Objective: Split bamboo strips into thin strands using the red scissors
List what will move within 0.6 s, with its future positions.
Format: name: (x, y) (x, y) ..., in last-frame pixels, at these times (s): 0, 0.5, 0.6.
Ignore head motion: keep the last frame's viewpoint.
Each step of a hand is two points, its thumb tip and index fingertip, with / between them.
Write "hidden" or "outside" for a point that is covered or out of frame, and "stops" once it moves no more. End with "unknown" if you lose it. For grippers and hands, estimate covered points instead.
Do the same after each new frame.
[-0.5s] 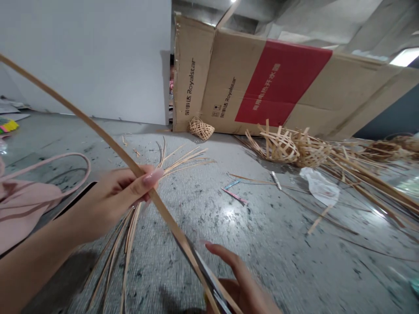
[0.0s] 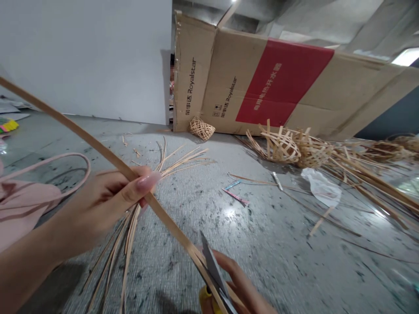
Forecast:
left hand: (152, 177)/(135, 213) (160, 179)/(145, 212) (158, 181)/(144, 214)

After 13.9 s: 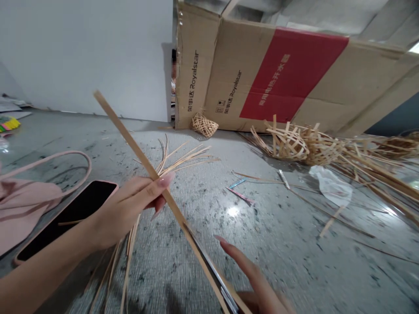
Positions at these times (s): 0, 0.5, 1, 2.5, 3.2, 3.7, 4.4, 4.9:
long flat bamboo strip: (167, 196) (166, 195) (174, 205) (176, 212) (184, 220) (184, 219) (193, 227) (192, 225)
left hand: (172, 177)/(156, 215) (172, 175)/(148, 210) (183, 196)/(158, 226) (163, 168)/(154, 201) (180, 182)/(164, 217) (182, 185)/(161, 219) (176, 183)/(159, 218) (176, 182)/(159, 218)

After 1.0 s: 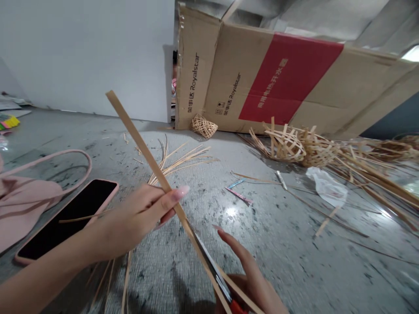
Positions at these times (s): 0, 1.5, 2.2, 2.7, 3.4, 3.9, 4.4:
long flat bamboo strip: (175, 202) (177, 209) (185, 217) (185, 216) (193, 224) stops
left hand: (184, 195)/(160, 222) (165, 167)/(156, 199) (181, 181)/(166, 215) (183, 183)/(163, 217) (177, 182)/(160, 215) (178, 180)/(160, 216) (180, 184)/(161, 217)

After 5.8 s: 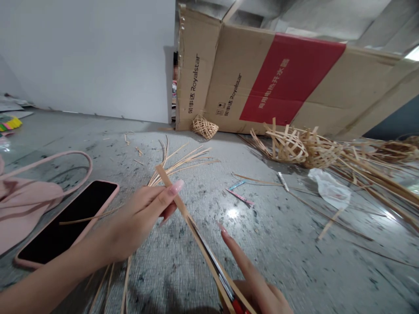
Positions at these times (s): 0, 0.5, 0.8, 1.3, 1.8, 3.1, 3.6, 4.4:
long flat bamboo strip: (195, 232) (192, 235) (193, 233) (198, 238) (197, 237) (206, 249) (208, 250) (209, 258)
left hand: (177, 183)/(161, 218) (167, 169)/(154, 202) (168, 169)/(152, 203) (177, 181)/(161, 214) (175, 180)/(159, 215) (188, 196)/(162, 224) (188, 198)/(161, 220) (187, 237)/(195, 227)

